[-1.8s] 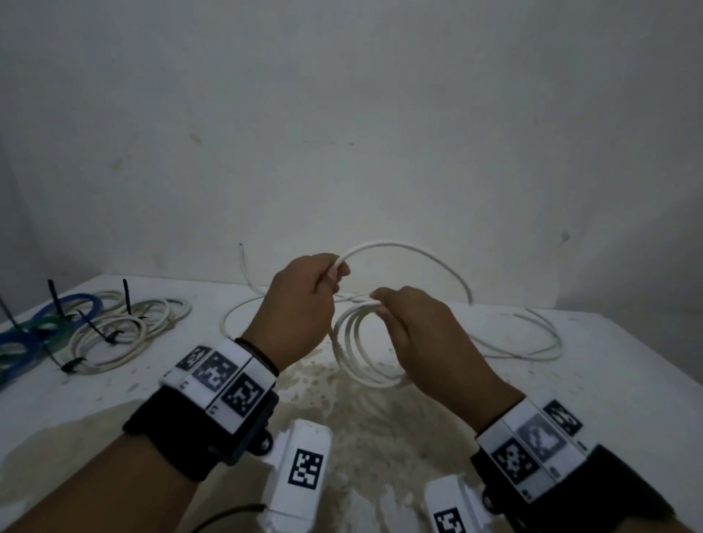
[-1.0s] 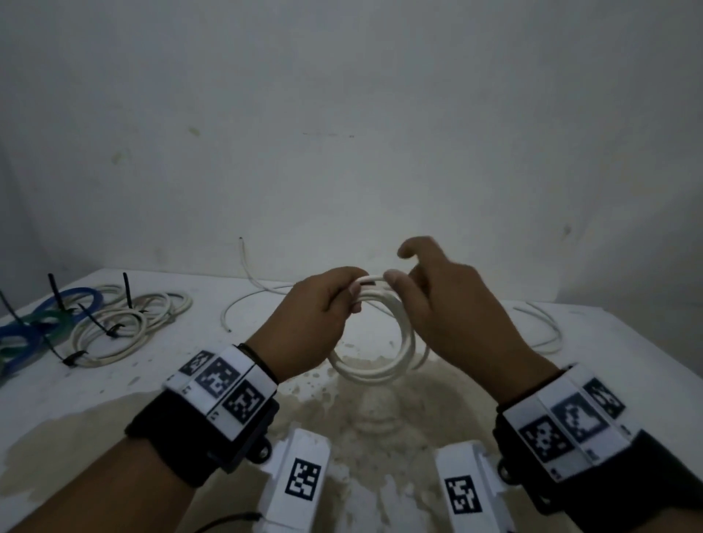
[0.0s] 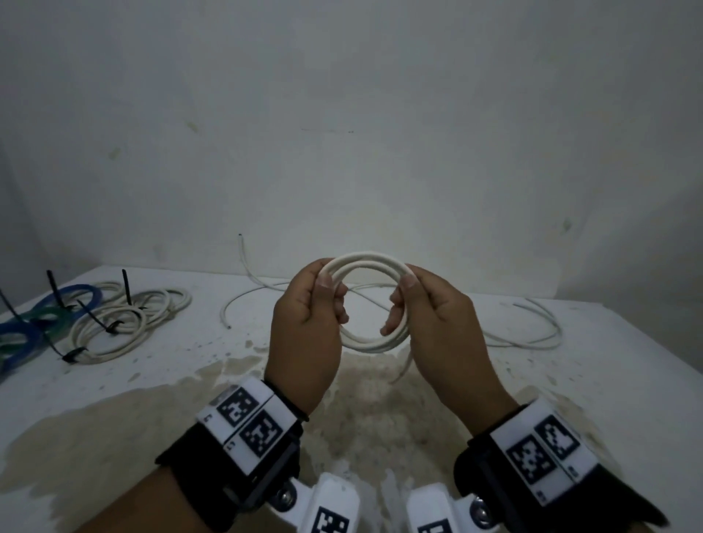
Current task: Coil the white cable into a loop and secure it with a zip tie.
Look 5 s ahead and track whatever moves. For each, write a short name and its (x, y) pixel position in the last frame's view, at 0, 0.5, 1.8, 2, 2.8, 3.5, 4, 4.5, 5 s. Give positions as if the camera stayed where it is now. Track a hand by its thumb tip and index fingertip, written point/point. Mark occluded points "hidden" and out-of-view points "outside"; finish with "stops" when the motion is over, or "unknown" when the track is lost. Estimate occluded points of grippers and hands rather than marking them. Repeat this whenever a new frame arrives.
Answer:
white cable: (368, 302) (379, 345) (538, 450) (506, 431) (489, 414) (484, 394) (485, 411) (438, 386) (427, 385)
black zip tie: hidden hidden outside outside (702, 413) (598, 441) (567, 433) (537, 368) (439, 367)
black zip tie: hidden hidden outside outside hidden hidden hidden (563, 390) (592, 400)
left hand: (323, 266)/(353, 274) (362, 271)/(375, 308) (513, 377)/(535, 384) (481, 372)/(499, 372) (464, 360)/(481, 362) (449, 343)/(470, 349) (463, 358)/(481, 370) (407, 338)/(421, 340) (401, 340)/(411, 340)
right hand: (411, 269)/(391, 298) (380, 297)/(368, 308) (556, 383)/(550, 395) (668, 461)/(672, 482) outside (487, 371)/(549, 389) (472, 378)/(513, 389) (559, 312)/(530, 307) (449, 354)/(440, 347)

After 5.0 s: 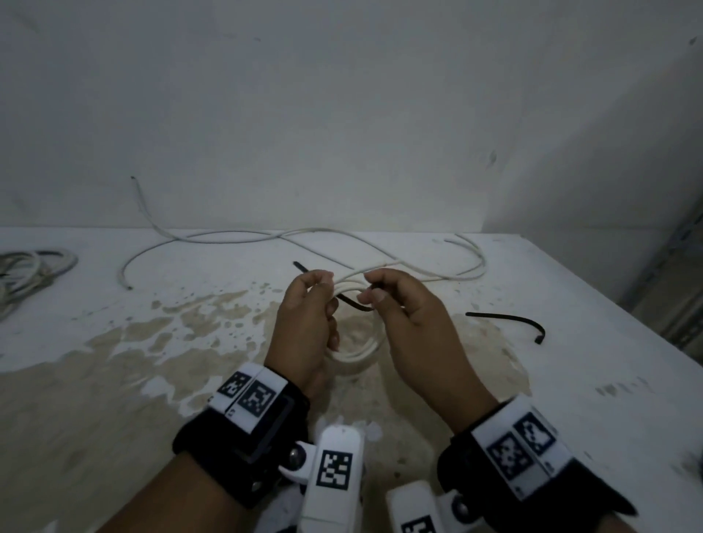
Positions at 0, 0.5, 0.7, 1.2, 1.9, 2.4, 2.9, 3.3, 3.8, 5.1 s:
white cable: (355, 324) (338, 337) (330, 338) (327, 342) (335, 345) (335, 345) (336, 347) (339, 346) (337, 341) (339, 338)
black zip tie: (346, 299) (316, 276) (305, 278) (326, 305) (335, 292) (334, 293) (338, 293) (341, 292) (336, 293) (336, 269)
left hand: (326, 281)/(337, 280) (326, 285)/(344, 280) (319, 283)/(323, 259) (319, 287)/(327, 275) (330, 286)/(345, 282) (332, 289)/(350, 291) (340, 288)/(354, 294) (344, 289)/(358, 290) (336, 276)/(351, 270) (340, 279)/(344, 276)
right hand: (373, 289)/(362, 283) (346, 292)/(343, 266) (340, 285)/(334, 264) (355, 273)/(353, 253) (356, 275)/(346, 262) (351, 277)/(345, 266) (354, 279)/(352, 276) (356, 278)/(352, 285) (352, 276)/(344, 279) (340, 279)/(334, 274)

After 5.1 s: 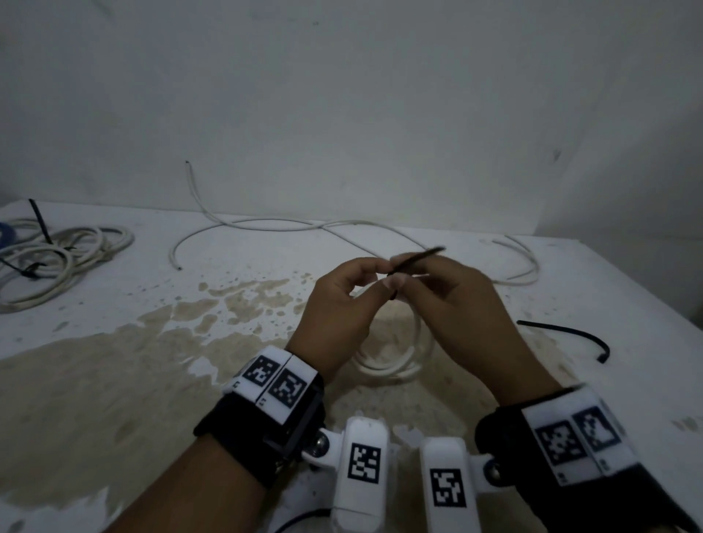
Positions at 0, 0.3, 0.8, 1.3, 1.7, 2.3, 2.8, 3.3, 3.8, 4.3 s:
white cable: (388, 337) (398, 341) (399, 355) (391, 315) (380, 335) (114, 296) outside outside outside outside
black zip tie: (406, 264) (405, 287) (418, 272) (351, 237) (313, 287) outside outside outside outside outside
left hand: (391, 275)/(395, 271) (388, 281)/(401, 294) (401, 286)/(411, 284) (355, 259)/(365, 265) (350, 290)/(353, 277) (54, 288)/(60, 283) outside outside outside outside
right hand: (393, 275)/(388, 269) (418, 277)/(403, 280) (412, 279)/(400, 282) (401, 292)/(407, 293) (385, 287)/(393, 314) (116, 258)/(190, 222) outside outside/(11, 313) (6, 289)/(29, 300) (58, 278)/(101, 288)

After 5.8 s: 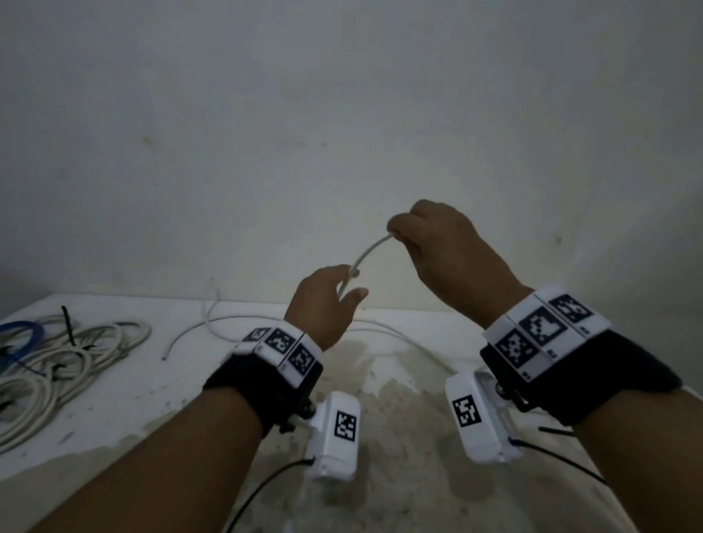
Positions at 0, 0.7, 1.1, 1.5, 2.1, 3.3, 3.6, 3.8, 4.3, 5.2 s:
white cable: (370, 247) (421, 205) (390, 136) (367, 138) (403, 439) (304, 245) (268, 261) (253, 292) (238, 285) (265, 260)
left hand: (358, 282)/(355, 267) (303, 278)/(294, 297) (271, 180)/(291, 180) (274, 187)/(293, 192) (296, 272)/(316, 291) (117, 147)/(163, 149) (48, 138)/(107, 166) (124, 190)/(157, 211) (206, 279)/(203, 317) (156, 236)/(178, 264)
right hand: (408, 237)/(395, 236) (561, 153)/(568, 184) (399, 264)/(411, 280) (326, 300)/(341, 318) (398, 281)/(394, 295) (277, 268)/(290, 268) (255, 295)/(249, 289) (246, 313)/(243, 297) (232, 347)/(217, 330) (305, 258)/(305, 255)

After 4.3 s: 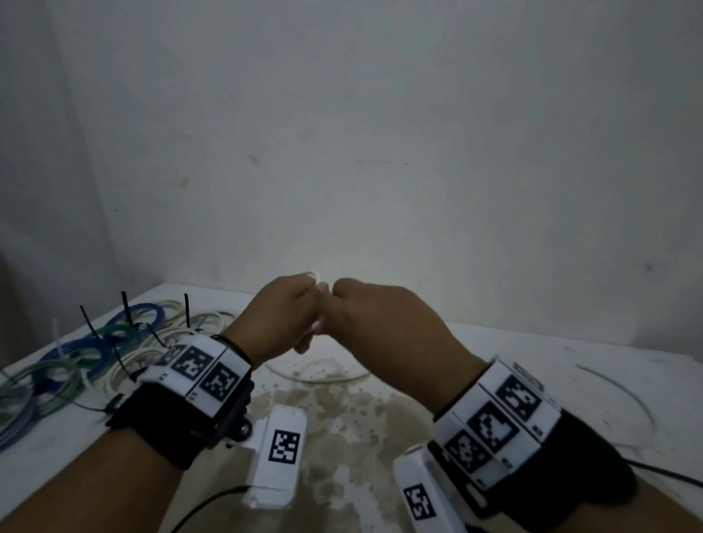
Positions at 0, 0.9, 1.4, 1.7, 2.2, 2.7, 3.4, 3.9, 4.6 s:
white cable: (319, 288) (341, 268) (305, 268) (309, 306) (307, 335) (346, 336) (356, 308) (366, 316) (392, 325)
left hand: (322, 282)/(320, 314) (302, 246)/(317, 270) (265, 227)/(290, 248) (289, 239)/(314, 258) (303, 257)/(313, 271) (358, 320)/(351, 343) (332, 259)/(346, 282) (351, 248)/(351, 277) (375, 261)/(380, 270)
right hand: (342, 342)/(332, 326) (404, 270)/(400, 267) (391, 357)/(381, 345) (380, 386)/(374, 388) (380, 399)/(373, 403) (354, 320)/(360, 322) (365, 259)/(354, 278) (356, 262)/(352, 285) (379, 265)/(377, 296)

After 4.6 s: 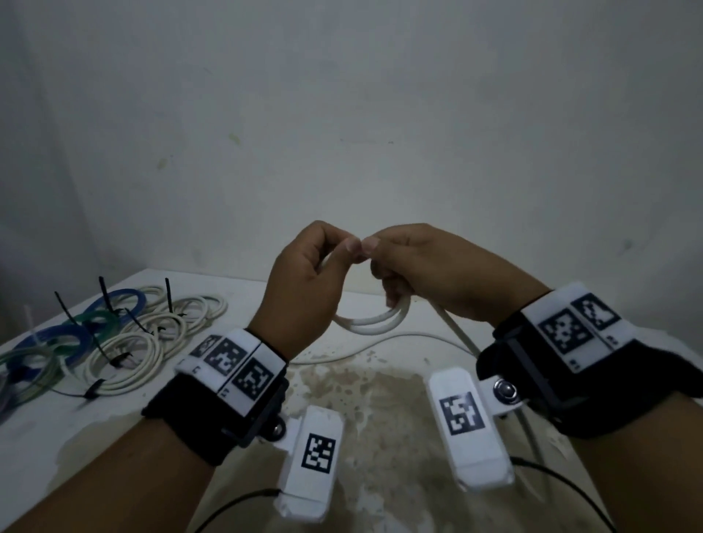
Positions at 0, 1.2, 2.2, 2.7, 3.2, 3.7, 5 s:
white cable: (371, 302) (444, 189) (437, 328) (432, 343) (409, 336) (408, 317) (434, 366)
left hand: (354, 237)/(360, 247) (437, 276)/(461, 287) (390, 243)/(410, 238) (427, 294)/(433, 315) (409, 274)/(406, 304) (393, 262)/(391, 292) (397, 300)/(419, 338)
right hand: (358, 241)/(357, 274) (488, 147)/(465, 172) (444, 280)/(440, 308) (419, 294)/(438, 305) (448, 267)/(446, 262) (436, 294)/(427, 298) (441, 316)/(422, 322)

